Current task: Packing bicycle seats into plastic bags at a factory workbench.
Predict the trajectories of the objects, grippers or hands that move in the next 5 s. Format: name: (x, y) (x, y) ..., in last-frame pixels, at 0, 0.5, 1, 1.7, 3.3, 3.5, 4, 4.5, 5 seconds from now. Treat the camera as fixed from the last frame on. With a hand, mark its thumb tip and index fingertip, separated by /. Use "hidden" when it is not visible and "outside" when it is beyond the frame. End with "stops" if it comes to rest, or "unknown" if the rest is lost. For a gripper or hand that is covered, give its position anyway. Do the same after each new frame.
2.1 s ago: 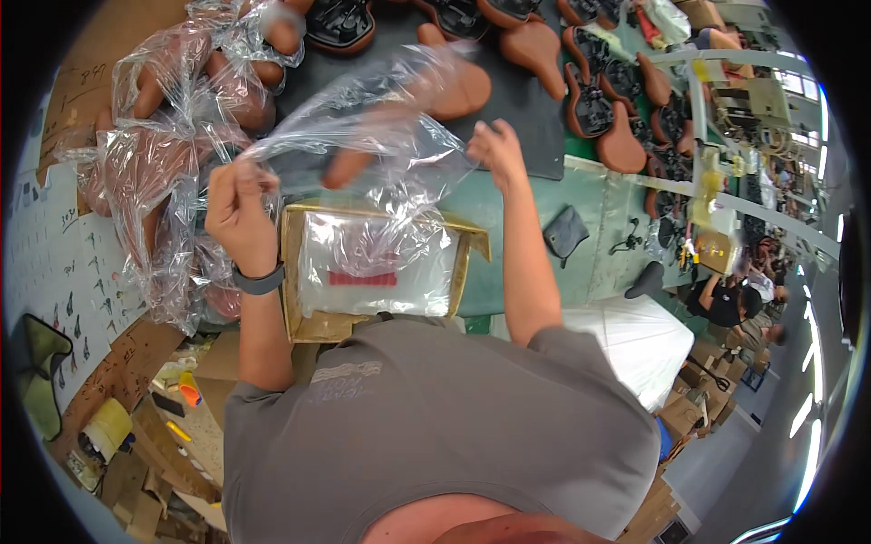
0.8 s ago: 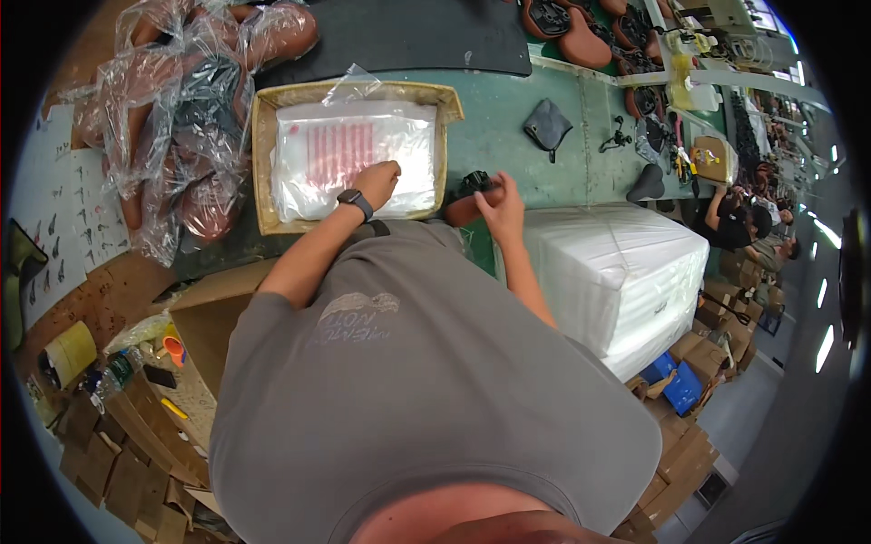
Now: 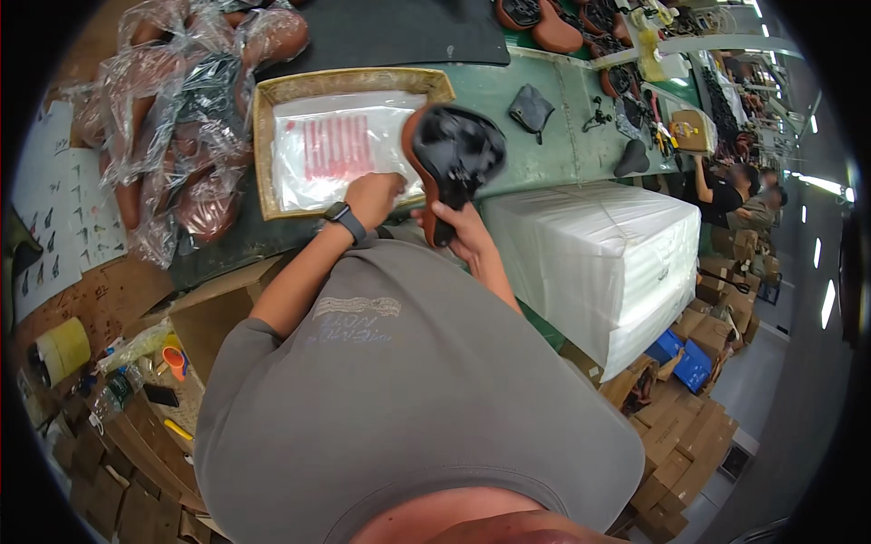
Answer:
brown bicycle seat: (452, 160) (349, 136) (359, 109) (406, 98) (311, 48) stops
brown bicycle seat: outside outside outside outside (483, 186) (485, 175) (470, 110) (464, 125) (485, 114)
clear plastic bag: (347, 152) (315, 166) (324, 167) (388, 60) (316, 45) stops
clear plastic bag: hidden hidden hidden hidden (350, 149) (352, 147) (374, 146) (414, 158) (425, 120)
left hand: (395, 188)/(399, 184) (340, 194)/(346, 194) (329, 181)/(340, 178) (353, 35)/(362, 29) (405, 139)/(403, 144) (395, 135)/(397, 145) (411, 158)/(409, 161) (433, 182)/(438, 181) (436, 102)/(442, 102)
right hand: (436, 201)/(431, 188) (363, 186)/(353, 177) (366, 157)/(359, 151) (433, 138)/(450, 80) (489, 205)/(471, 214) (483, 191)/(472, 198) (493, 154)/(471, 141) (483, 165)/(469, 152) (519, 162)/(517, 109)

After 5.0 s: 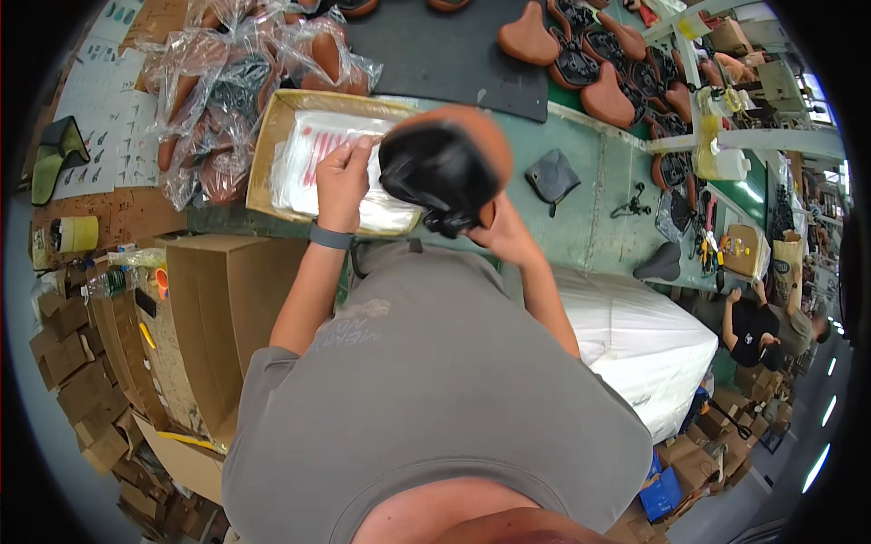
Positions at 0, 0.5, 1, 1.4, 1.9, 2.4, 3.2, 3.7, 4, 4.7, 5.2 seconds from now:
brown bicycle seat: (444, 166) (349, 26) (297, 26) (297, 26) (297, 26) hidden hidden hidden hidden hidden hidden
brown bicycle seat: (528, 38) (528, 38) (528, 38) (528, 38) (514, 18) (492, 176) (509, 187) (478, 181) (367, 164) (291, 158) (283, 95)
clear plastic bag: (357, 160) (347, 32) (297, 25) (297, 25) (297, 25) hidden hidden hidden hidden hidden hidden
clear plastic bag: hidden hidden hidden (344, 153) (343, 167) (356, 168) (359, 152) (341, 162) (319, 176) (299, 180) (267, 154)
left hand: (367, 145)/(378, 145) (355, 71)/(356, 67) (301, 128)/(289, 116) (413, 181)/(418, 173) (410, 181)/(409, 179) (417, 184)/(410, 178) (399, 181)/(396, 178) (372, 169)/(376, 174) (378, 204)/(384, 202) (296, 208)/(307, 206) (194, 163)/(195, 159)
right hand: (466, 226)/(481, 168) (419, 106)/(414, 67) (533, 54)/(534, 33) (524, 61)/(522, 36) (525, 22)/(523, 12) (496, 192)/(492, 161) (500, 208)/(515, 182) (483, 232)/(474, 217) (390, 220)/(382, 209) (293, 203)/(303, 192) (271, 166)/(287, 147)

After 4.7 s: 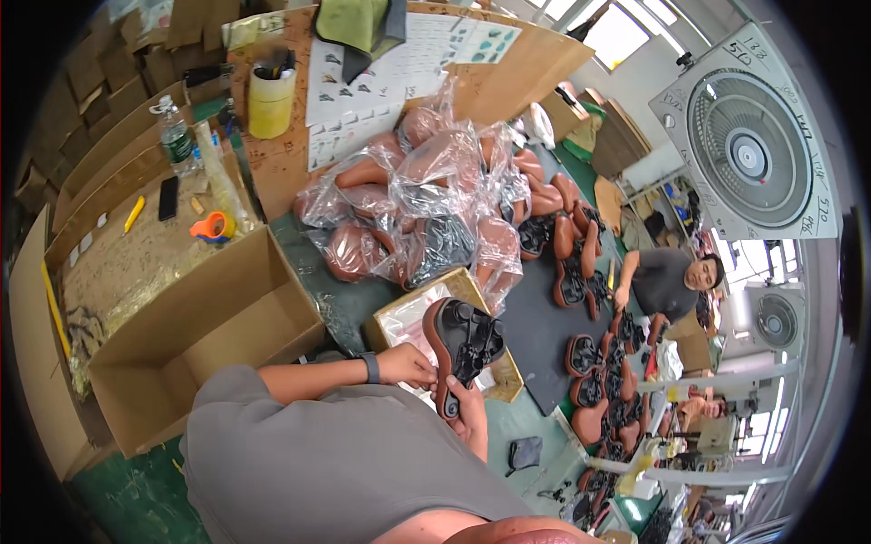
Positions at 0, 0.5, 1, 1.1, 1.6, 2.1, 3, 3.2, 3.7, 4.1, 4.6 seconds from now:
brown bicycle seat: (463, 344) (531, 329) (511, 312) (525, 298) (526, 197) (526, 197) hidden hidden hidden hidden hidden
brown bicycle seat: (582, 356) (582, 356) (582, 356) (582, 356) (520, 340) (478, 439) (455, 432) (456, 427) (458, 454) (455, 456) (466, 444)
clear plastic bag: (415, 337) (446, 319) (529, 297) (531, 285) (526, 196) (526, 196) hidden hidden hidden hidden hidden
clear plastic bag: hidden hidden hidden hidden hidden (451, 349) (450, 362) (430, 339) (432, 338) (415, 331) (427, 336)
left hand: (433, 376)/(436, 379) (425, 270)/(432, 273) (526, 317)/(535, 320) (529, 274)/(539, 277) (436, 201)/(421, 177) (435, 382)/(451, 382) (472, 363)/(466, 364) (451, 318)/(439, 321) (456, 369)/(454, 363) (438, 355)/(430, 349) (434, 342)/(431, 342)
right hand: (448, 378)/(447, 371) (495, 366)/(490, 352) (487, 340)/(505, 334) (522, 332)/(516, 322) (574, 334)/(558, 330) (521, 447)/(502, 437) (454, 465)/(485, 472) (457, 466)/(488, 469) (480, 480)/(467, 472) (464, 470)/(457, 472) (471, 459)/(468, 464)

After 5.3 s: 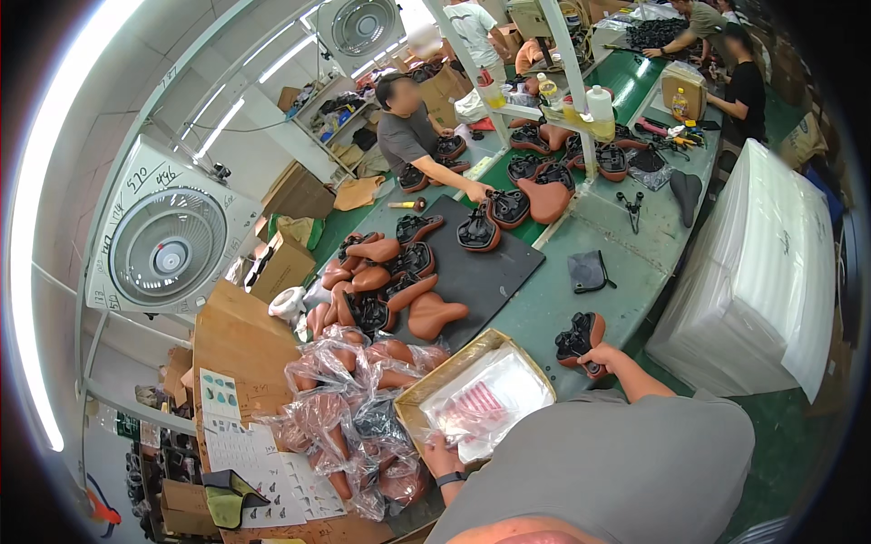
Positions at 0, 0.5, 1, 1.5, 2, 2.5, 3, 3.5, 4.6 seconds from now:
brown bicycle seat: (581, 341) (527, 345) (496, 374) (483, 342) (464, 346) (328, 399) (339, 403) stops
brown bicycle seat: (434, 316) (434, 316) (434, 316) (434, 316) (434, 316) (435, 313) (537, 312) (586, 349) (490, 407)
clear plastic bag: (465, 412) (470, 412) (471, 417) (460, 412) (433, 358) (328, 402) (338, 405) stops
clear plastic bag: hidden hidden hidden hidden hidden (447, 405) (475, 406) (483, 407) (465, 423)
left hand: (436, 433)/(439, 430) (465, 422)/(464, 423) (500, 419)/(506, 414) (420, 436)/(423, 431) (457, 393)/(458, 389) (339, 430)/(339, 439) (516, 378)/(513, 382) (528, 382)/(521, 383) (479, 423)/(480, 424)
right hand: (578, 359)/(585, 361) (549, 374)/(540, 367) (511, 400)/(507, 397) (514, 371)/(504, 372) (482, 370)/(480, 342) (453, 318)/(429, 301) (543, 329)/(543, 314) (598, 354)/(599, 366) (526, 409)/(513, 383)

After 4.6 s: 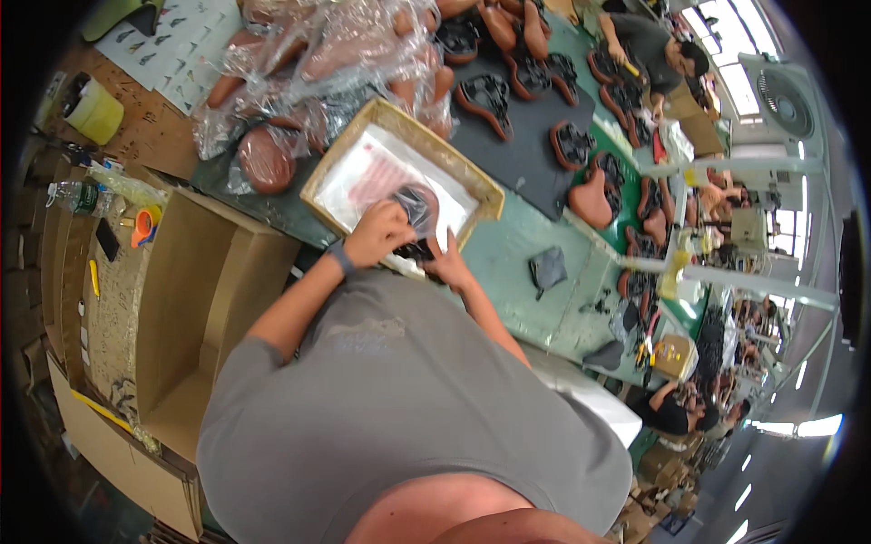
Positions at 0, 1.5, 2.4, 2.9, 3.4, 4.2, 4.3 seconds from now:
brown bicycle seat: (412, 218) outside outside outside outside hidden hidden
brown bicycle seat: (483, 101) (488, 157) (475, 289) (487, 280) (455, 207) (463, 172) (464, 170)
clear plastic bag: (406, 215) (524, 15) (524, 15) (524, 15) (524, 15) hidden hidden
left hand: (408, 230)/(404, 228) (430, 216)/(426, 211) (438, 238)/(433, 235) (421, 209)/(421, 212) (426, 244)/(427, 252) (450, 211)/(451, 211) (448, 205)/(453, 203)
right hand: (423, 258)/(441, 230) (493, 180)/(507, 184) (468, 303)/(464, 304) (483, 290)/(477, 291) (460, 249)/(452, 243) (485, 224)/(473, 206) (490, 219)/(479, 202)

